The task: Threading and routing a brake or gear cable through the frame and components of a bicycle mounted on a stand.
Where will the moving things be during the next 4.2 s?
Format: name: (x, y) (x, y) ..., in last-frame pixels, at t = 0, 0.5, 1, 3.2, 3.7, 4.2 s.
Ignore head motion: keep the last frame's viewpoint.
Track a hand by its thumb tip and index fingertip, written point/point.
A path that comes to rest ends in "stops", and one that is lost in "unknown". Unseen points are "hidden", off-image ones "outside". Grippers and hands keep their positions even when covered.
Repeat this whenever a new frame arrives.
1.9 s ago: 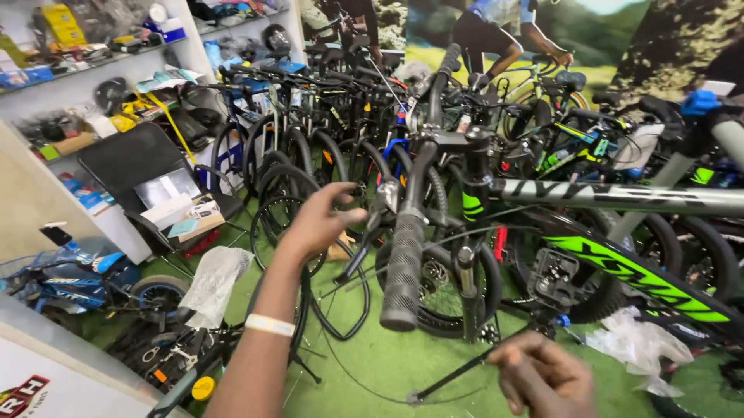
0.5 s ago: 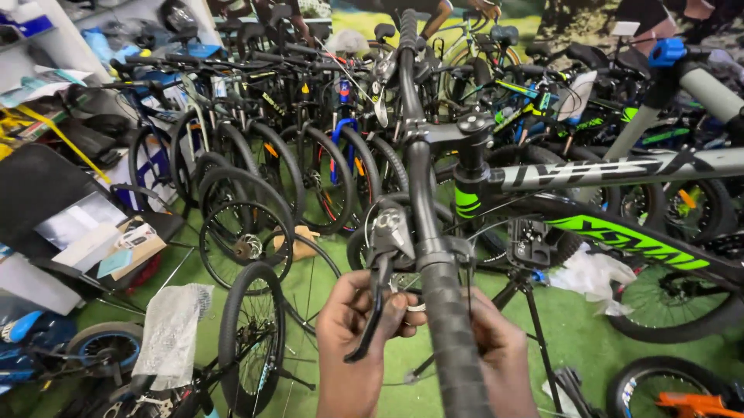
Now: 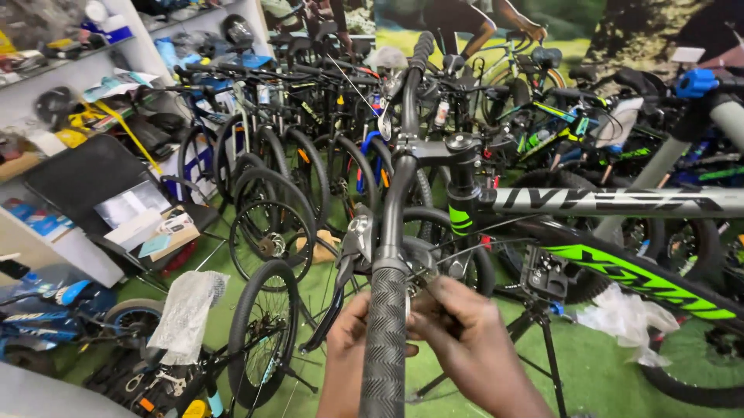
silver inner cable: (409, 302) (416, 314) (416, 320) hidden (408, 357) (411, 360)
thin black wire rod: (445, 304) (455, 303) hidden hidden hidden (440, 341)
left hand: (405, 318)/(405, 303) (400, 327)/(402, 324) (388, 356)/(404, 358) unknown
right hand: (405, 317)/(418, 327) (421, 321)/(425, 329) (430, 304)/(421, 319) (489, 326)/(497, 311) (401, 338)/(404, 347) (411, 343)/(406, 347)

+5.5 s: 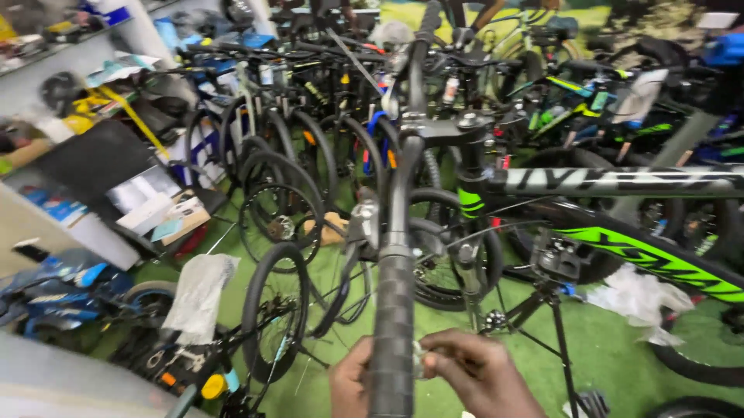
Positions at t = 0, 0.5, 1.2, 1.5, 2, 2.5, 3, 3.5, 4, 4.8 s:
silver inner cable: (416, 360) (390, 346) (355, 327) (413, 353) (415, 365) (418, 375) (342, 360) (415, 381) (430, 349) (424, 352)
black handlebar with grips and levers: (413, 130) (413, 130) (413, 130) (413, 130) (413, 130) (413, 130) (413, 130) (403, 132) (408, 128) (389, 129)
left hand: (407, 354)/(409, 353) (389, 355)/(385, 342) (375, 348)/(375, 323) (397, 355)/(399, 350) (390, 366)/(373, 345) (382, 347)/(373, 344) (362, 351)/(366, 324) (406, 383)/(422, 390) outside/(357, 409) outside
right hand: (426, 357)/(423, 350) (401, 337)/(391, 324) (418, 360)/(412, 359) (409, 360)/(405, 358) (433, 346)/(431, 340) (418, 337)/(413, 343) (464, 349)/(464, 346) (436, 367)/(421, 358) (439, 366)/(437, 371) outside

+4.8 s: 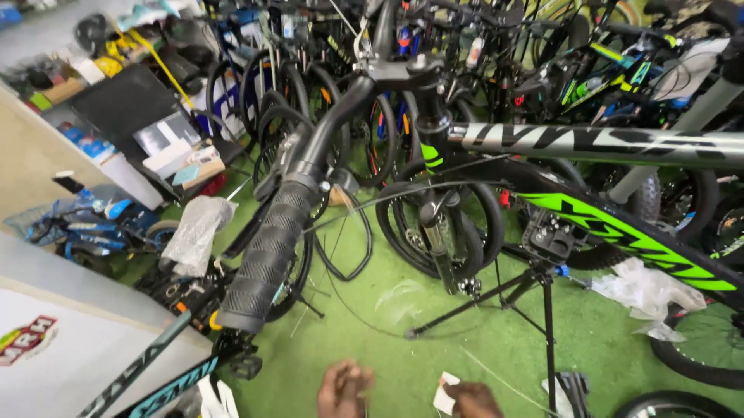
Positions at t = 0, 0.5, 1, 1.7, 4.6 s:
silver inner cable: (398, 304) (375, 300) (354, 319) (366, 329) (349, 307)
black handlebar with grips and levers: (374, 74) (377, 66) (405, 58) (368, 68) (368, 71)
left hand: (354, 364)/(355, 357) (378, 322)/(394, 328) outside (356, 338)/(363, 343) (359, 360)/(366, 379)

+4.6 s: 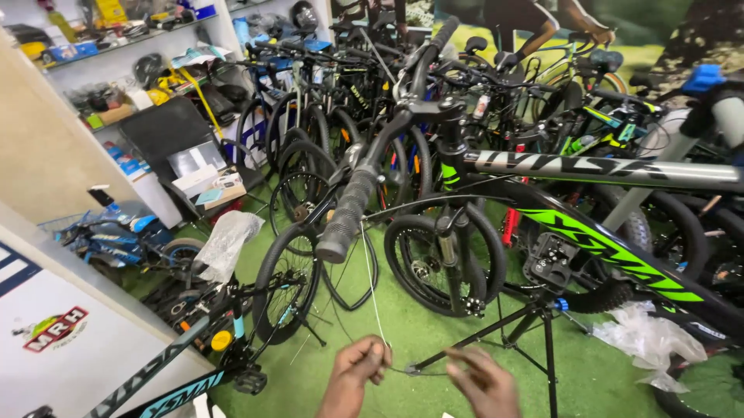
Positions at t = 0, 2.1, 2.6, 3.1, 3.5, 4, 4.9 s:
silver inner cable: (375, 302) (369, 393) (370, 388) (344, 341) (322, 301) (294, 250) (294, 258)
black cable housing: (424, 201) (424, 201) (424, 201) (424, 201) (424, 201) (371, 216) (371, 219)
black handlebar with grips and levers: (412, 110) (415, 106) (406, 108) (398, 110) (381, 107) (377, 109) (384, 111)
left hand: (382, 349)/(388, 366) (334, 378)/(333, 388) unknown

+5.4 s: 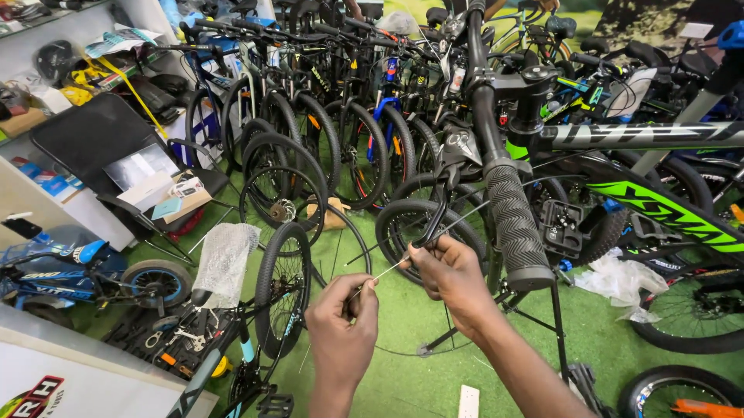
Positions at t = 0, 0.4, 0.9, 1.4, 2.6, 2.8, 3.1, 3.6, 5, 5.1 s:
silver inner cable: (387, 271) (401, 270) (408, 289) (400, 304) (454, 266) (445, 276) (448, 269) (432, 282) (459, 246) (462, 242)
black cable housing: (465, 216) (469, 219) (505, 204) (519, 197) (519, 205) (518, 204) (515, 210) (529, 204) (510, 211) (510, 213)
black handlebar with grips and levers: (481, 84) (481, 84) (486, 85) (484, 83) (484, 86) (484, 86) (484, 86) (465, 87) (480, 81) (481, 81)
thin black wire rod: (448, 319) (454, 328) (465, 337) (487, 325) (493, 316) (488, 317) (489, 323) (500, 329) (494, 336) (495, 324)
left hand: (371, 290)/(379, 285) (406, 269)/(401, 257) (404, 309)/(402, 308) (392, 319)/(391, 311) (443, 286)/(431, 274) (409, 323)/(405, 314) (430, 299)/(422, 288) (376, 353)/(370, 340) (448, 288)/(436, 279) (460, 282)/(442, 269)
right hand: (411, 248)/(408, 257) (413, 255)/(419, 268) (427, 256)/(426, 264) (452, 264)/(450, 247) (459, 254)/(459, 256) (458, 253)/(457, 255) (457, 255)/(455, 258) (462, 257)/(461, 261) (460, 263)/(456, 266) (464, 257)/(460, 260)

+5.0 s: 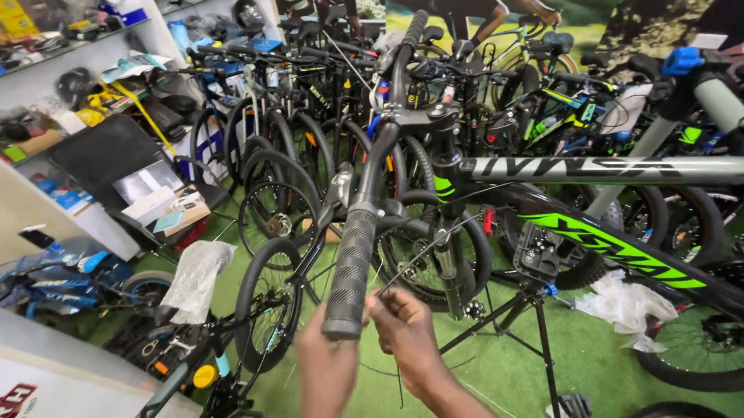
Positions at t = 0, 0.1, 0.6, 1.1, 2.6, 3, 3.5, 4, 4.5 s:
silver inner cable: (375, 279) (377, 276) (371, 288) (367, 294) (363, 309) (373, 300) (375, 294) (369, 289) (326, 274)
black cable housing: (432, 244) (431, 246) (429, 245) (443, 244) (449, 242) (446, 242) (447, 242) (438, 238) (437, 231)
thin black wire rod: (399, 374) (401, 361) (393, 363) (404, 354) (412, 355) (412, 352) (416, 352) (411, 355) (396, 342)
left hand: (360, 322)/(353, 311) (369, 316)/(357, 302) (348, 331)/(347, 308) (363, 327)/(359, 315) (330, 343)/(323, 327) (343, 340)/(335, 324) (363, 323)/(362, 307) (334, 329)/(338, 300) (326, 304)/(308, 292)
right hand: (374, 297)/(370, 300) (378, 290)/(374, 294) (371, 297)/(369, 299) (383, 287)/(381, 289) (393, 286)/(385, 293) (396, 282)/(388, 287) (395, 280)/(392, 283) (380, 283)/(374, 285) (382, 264)/(379, 270)

